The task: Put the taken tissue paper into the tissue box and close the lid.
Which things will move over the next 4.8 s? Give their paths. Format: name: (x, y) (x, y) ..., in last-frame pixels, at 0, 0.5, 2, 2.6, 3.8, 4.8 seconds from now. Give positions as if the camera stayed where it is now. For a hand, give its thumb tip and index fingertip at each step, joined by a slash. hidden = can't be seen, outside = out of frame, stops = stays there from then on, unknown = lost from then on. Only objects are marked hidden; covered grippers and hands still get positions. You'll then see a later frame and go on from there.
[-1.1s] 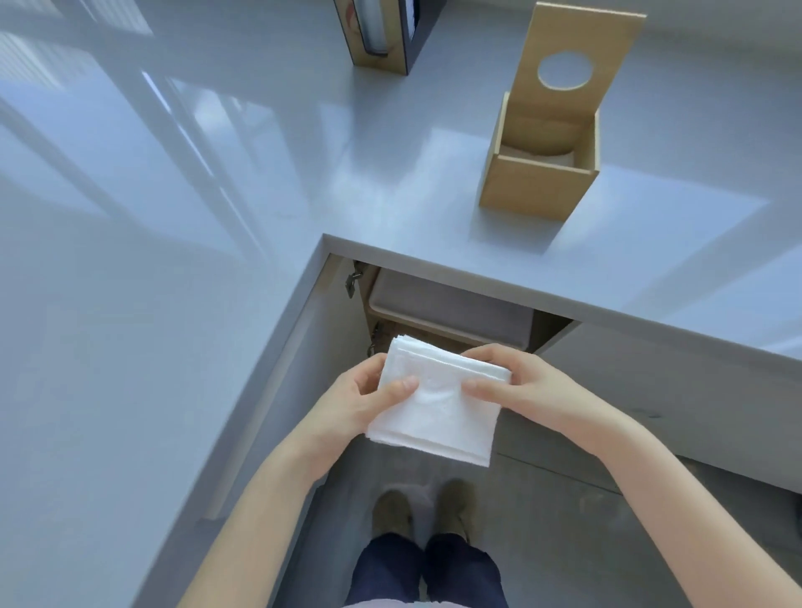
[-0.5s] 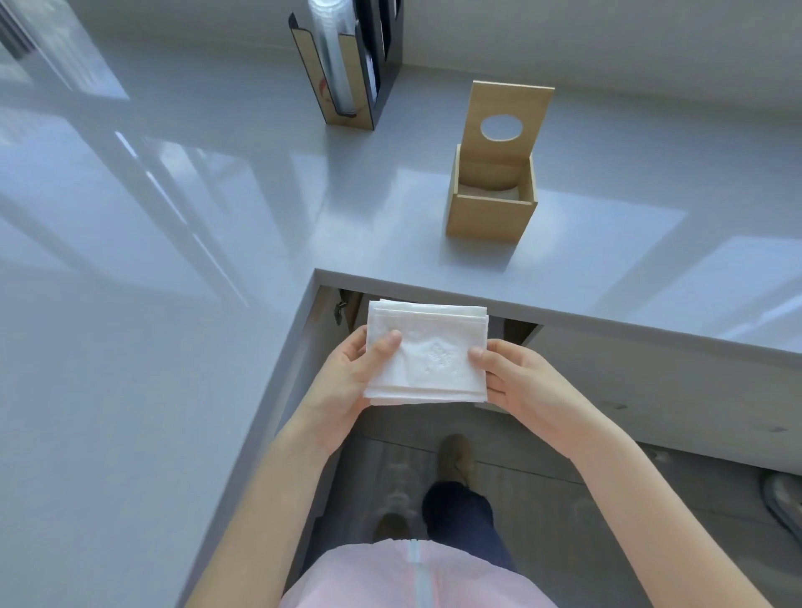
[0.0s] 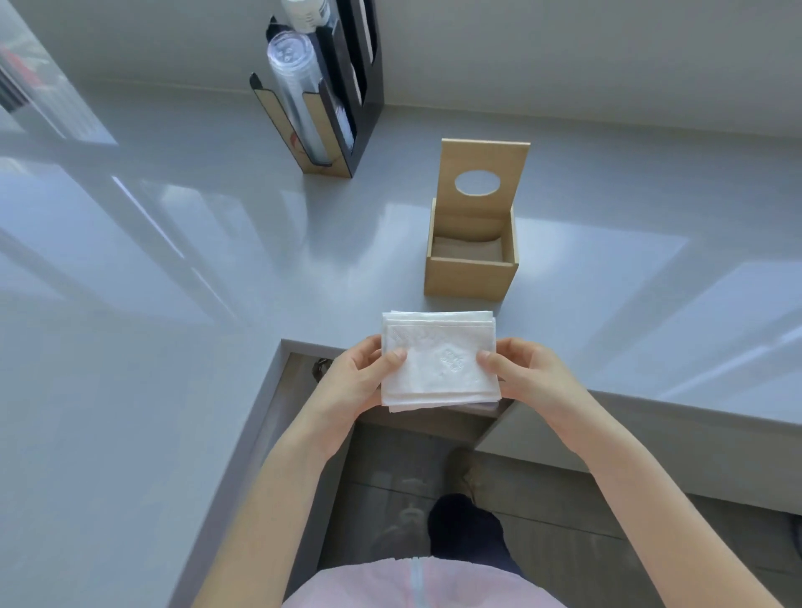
stack of white tissue paper: (440, 360) (488, 235) (471, 246) (476, 237) (472, 229) hidden
wooden tissue box lid with oval hole: (479, 181) (479, 181) (479, 181) (479, 181) (477, 182) (472, 212)
left hand: (407, 342)/(413, 329) (454, 228)/(434, 228) (438, 239)/(445, 226) (444, 236)/(451, 249) (448, 158)/(446, 150) (440, 221)/(444, 220)
right hand: (479, 344)/(472, 347) (519, 228)/(520, 226) (495, 241)/(489, 226) (500, 239)/(506, 255) (512, 160)/(503, 145) (507, 234)/(492, 225)

